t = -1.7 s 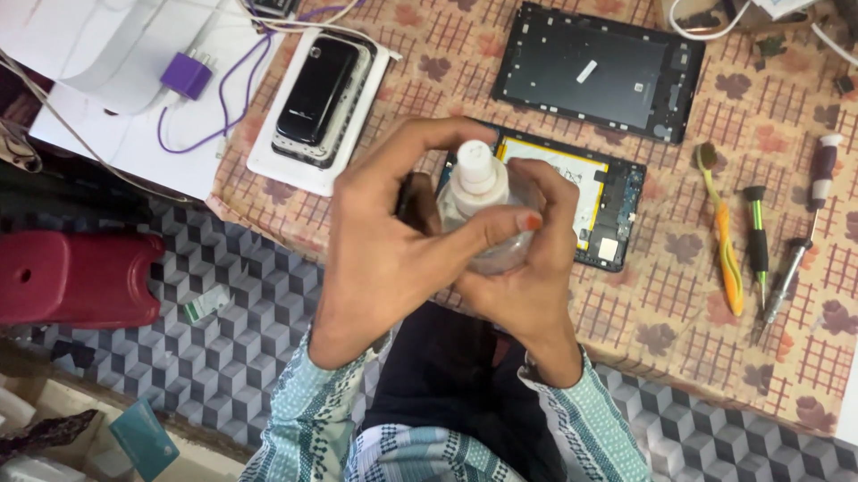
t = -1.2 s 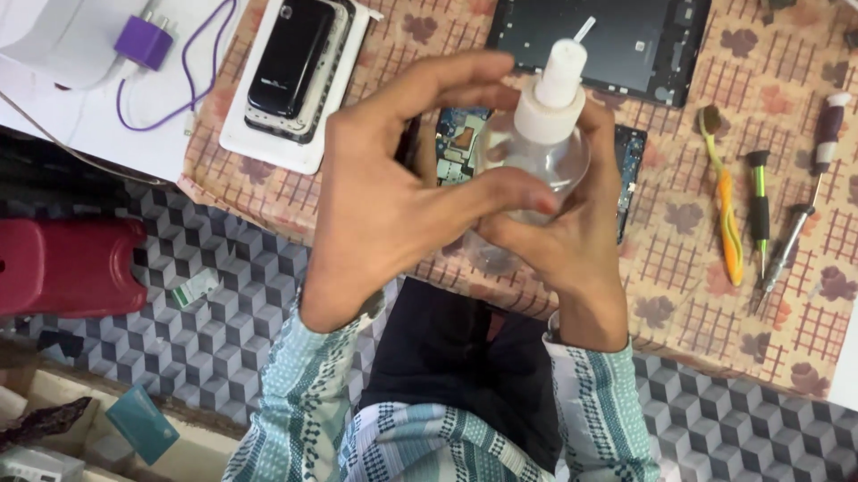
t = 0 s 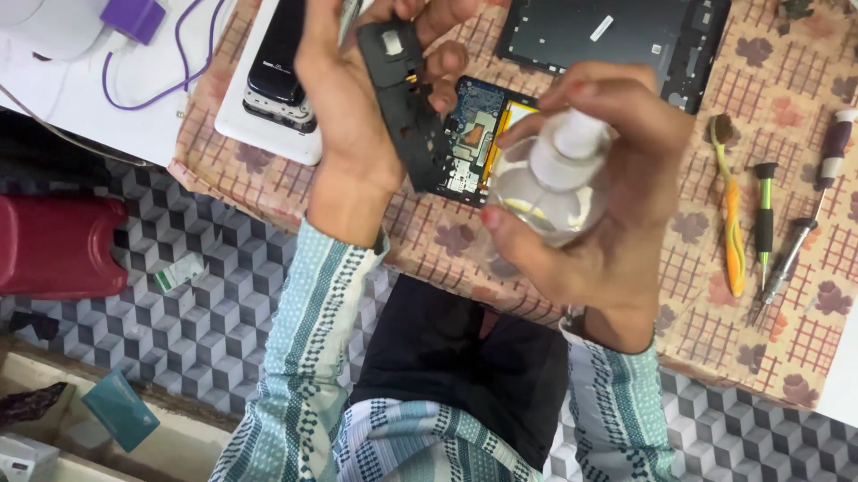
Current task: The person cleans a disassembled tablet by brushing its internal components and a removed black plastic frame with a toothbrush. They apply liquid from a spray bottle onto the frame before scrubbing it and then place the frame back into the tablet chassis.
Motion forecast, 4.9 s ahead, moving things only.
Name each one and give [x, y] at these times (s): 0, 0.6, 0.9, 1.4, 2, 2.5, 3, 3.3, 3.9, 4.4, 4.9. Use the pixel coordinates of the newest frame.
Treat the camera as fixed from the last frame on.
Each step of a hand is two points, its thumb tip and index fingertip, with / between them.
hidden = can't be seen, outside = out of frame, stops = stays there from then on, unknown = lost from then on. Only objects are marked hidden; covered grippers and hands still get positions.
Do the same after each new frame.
clear spray bottle with white nozzle: [550, 185] [510, 166] [507, 164] [491, 193] [475, 198] [462, 197] [458, 196] [454, 184] [457, 195] [455, 205] [456, 206]
small black plastic frame: [406, 104] [390, 82] [397, 77] [375, 83] [358, 116] [339, 98] [355, 71] [327, 76] [356, 73] outside outside
left hand: outside/[403, 21] [306, 20]/outside [312, 5]/outside [301, 22]/outside [281, 68]/[382, 16] [257, 59]/[378, 1] [279, 4]/outside [229, 3]/outside outside outside outside
right hand: [487, 196]/[593, 80] [446, 148]/[498, 11] [443, 163]/[472, 41] [452, 189]/[487, 52] [583, 64]/[463, 147] [472, 106]/[428, 146] [453, 87]/[424, 136] [461, 65]/[415, 110] [459, 92]/[427, 148] [463, 119]/[426, 160] [453, 128]/[416, 163]

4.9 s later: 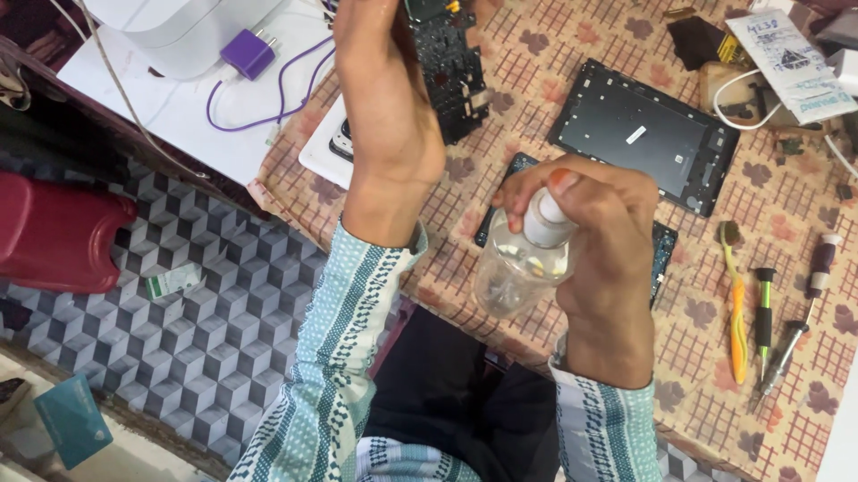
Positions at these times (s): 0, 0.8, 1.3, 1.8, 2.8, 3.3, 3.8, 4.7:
clear spray bottle with white nozzle: [526, 254] [521, 249] [508, 252] [513, 253] [621, 265] [838, 191] [769, 198] [769, 198]
small black plastic frame: [449, 67] [430, 145] [427, 159] [430, 161] [427, 123] [495, 208] [482, 180] [485, 210]
orange and yellow-green toothbrush: [737, 301] [737, 301] [737, 301] [737, 301] [737, 301] [737, 301] [737, 301] [565, 290]
left hand: outside [369, 51]/[407, 74] [387, 83]/[497, 14] [390, 92]/[515, 16] [375, 22]/[428, 16] [459, 137]/[482, 150] [442, 179]/[456, 134] [446, 149]/[494, 135]
right hand: [565, 189]/[518, 211] [558, 178]/[507, 198] [511, 184]/[474, 220] [522, 188]/[486, 224] [700, 217]/[638, 223] outside [848, 311]/outside [574, 309]/[580, 279]

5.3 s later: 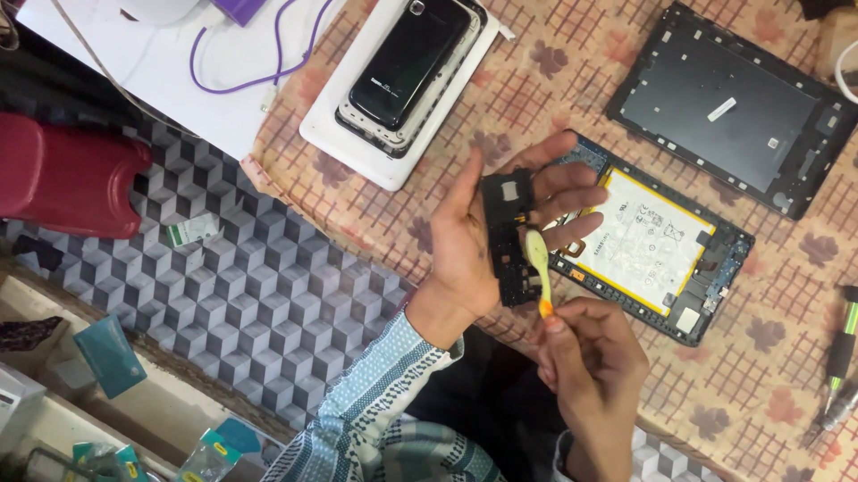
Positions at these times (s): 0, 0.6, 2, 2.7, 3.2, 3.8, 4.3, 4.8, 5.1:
small black plastic frame: [512, 234] [513, 253] [501, 252] [509, 262] [506, 268] [510, 259] [504, 268] [458, 200] [489, 218]
orange and yellow-green toothbrush: [546, 303] [548, 304] [531, 274] [550, 282] [522, 290] [549, 271] [535, 285] [657, 325] [522, 310]
left hand: [471, 146]/[569, 151] [469, 161]/[554, 207] [471, 176]/[572, 205] [467, 177]/[589, 183] [468, 184]/[592, 202] [460, 180]/[586, 203] [456, 182]/[574, 194] [367, 96]/[469, 105] [451, 114]/[530, 139]
right hand: [556, 322]/[561, 311] [553, 335]/[564, 315] [537, 307]/[549, 285] [546, 317]/[549, 294] [539, 320]/[546, 294] [552, 305]/[561, 284] [539, 319]/[547, 293] [655, 348]/[658, 328] [540, 340]/[541, 314]

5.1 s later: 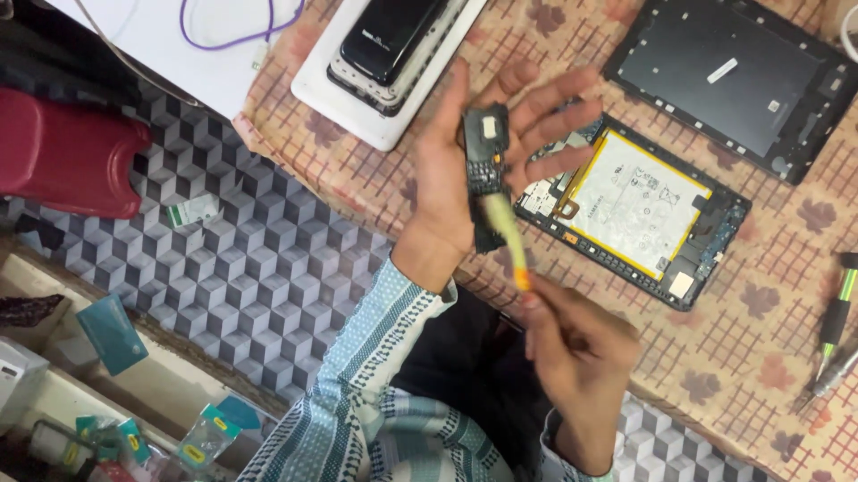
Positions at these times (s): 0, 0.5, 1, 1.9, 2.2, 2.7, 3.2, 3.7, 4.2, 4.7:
small black plastic frame: [487, 174] [491, 199] [494, 203] [496, 219] [506, 220] [497, 223] [491, 231] [493, 241] [504, 249] [495, 252]
orange and yellow-green toothbrush: [519, 270] [500, 280] [506, 263] [522, 264] [534, 273] [494, 302] [518, 282] [528, 288] [498, 301] [537, 276]
left hand: [450, 68]/[529, 90] [459, 94]/[525, 143] [452, 101]/[527, 153] [481, 113]/[545, 160] [488, 120]/[550, 176] [447, 145]/[518, 188] [434, 151]/[529, 199] [447, 142]/[527, 210] [474, 149]/[576, 217] [458, 146]/[573, 207]
right hand: [536, 299]/[537, 274] [508, 299]/[512, 271] [515, 297]/[520, 273] [530, 298]/[537, 273] [535, 304]/[545, 279] [509, 326]/[515, 297] [516, 316]/[523, 286] [526, 322]/[530, 295] [517, 320]/[521, 296] [536, 308]/[547, 280]

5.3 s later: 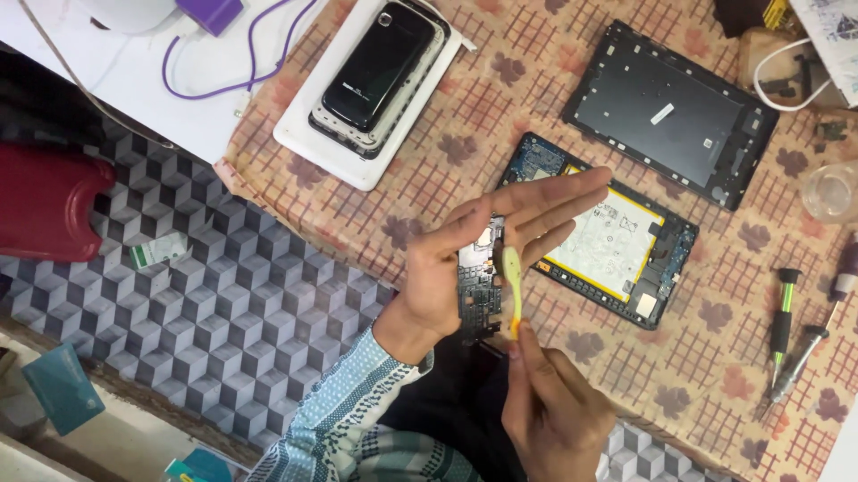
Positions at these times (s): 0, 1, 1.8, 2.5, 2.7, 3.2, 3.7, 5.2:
small black plastic frame: [480, 278] [473, 262] [494, 248] [497, 232] [510, 251] [503, 237] [480, 211] [429, 254]
orange and yellow-green toothbrush: [516, 321] [510, 314] [516, 299] [507, 348] [518, 310] [500, 301] [495, 314] [502, 317]
left hand: [486, 211]/[573, 189] [469, 174]/[526, 186] [499, 177]/[541, 208] [486, 141]/[532, 192] [506, 161]/[558, 205] [487, 140]/[542, 195] [446, 112]/[490, 177] [302, 202]/[381, 229]
right hand: [522, 339]/[527, 314] [515, 340]/[522, 316] [520, 331]/[525, 311] [509, 363]/[519, 341] [522, 340]/[529, 316] [508, 334]/[513, 308] [505, 339]/[508, 313] [499, 347]/[511, 322]

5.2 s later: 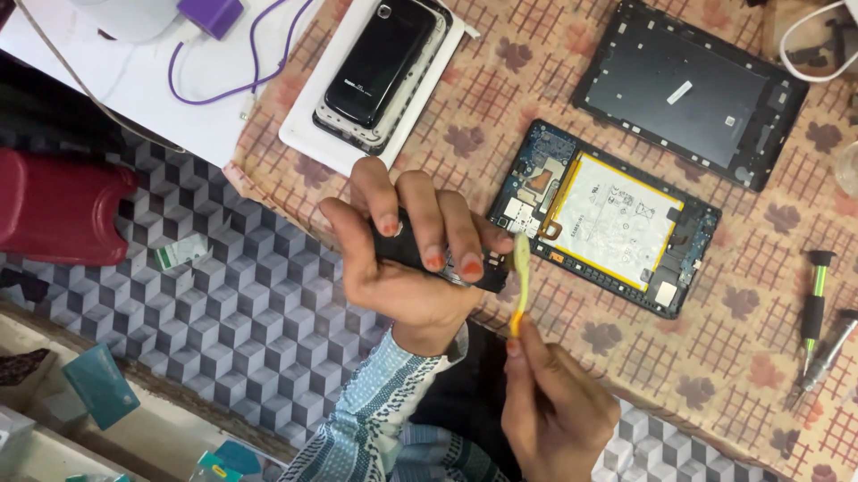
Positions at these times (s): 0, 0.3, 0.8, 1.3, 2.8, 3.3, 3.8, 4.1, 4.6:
small black plastic frame: [440, 254] [441, 252] [471, 257] [529, 281] [509, 276] [505, 272] [504, 270] [510, 278] [495, 266]
orange and yellow-green toothbrush: [517, 316] [516, 320] [496, 316] [517, 334] [544, 312] [539, 314] [525, 324] [511, 345] [523, 348]
left hand: [313, 207]/[391, 231] [321, 195]/[393, 218] [384, 193]/[464, 229] [471, 187]/[533, 252] [450, 161]/[498, 246] [442, 151]/[494, 234] [443, 153]/[490, 237] [438, 147]/[489, 233] [422, 143]/[471, 224]
right hand: [515, 346]/[526, 321] [514, 351]/[525, 325] [506, 346]/[516, 322] [525, 365]/[536, 340] [544, 346]/[549, 320] [540, 344]/[545, 321] [539, 348]/[541, 327] [534, 357]/[536, 341] [533, 361]/[537, 341]

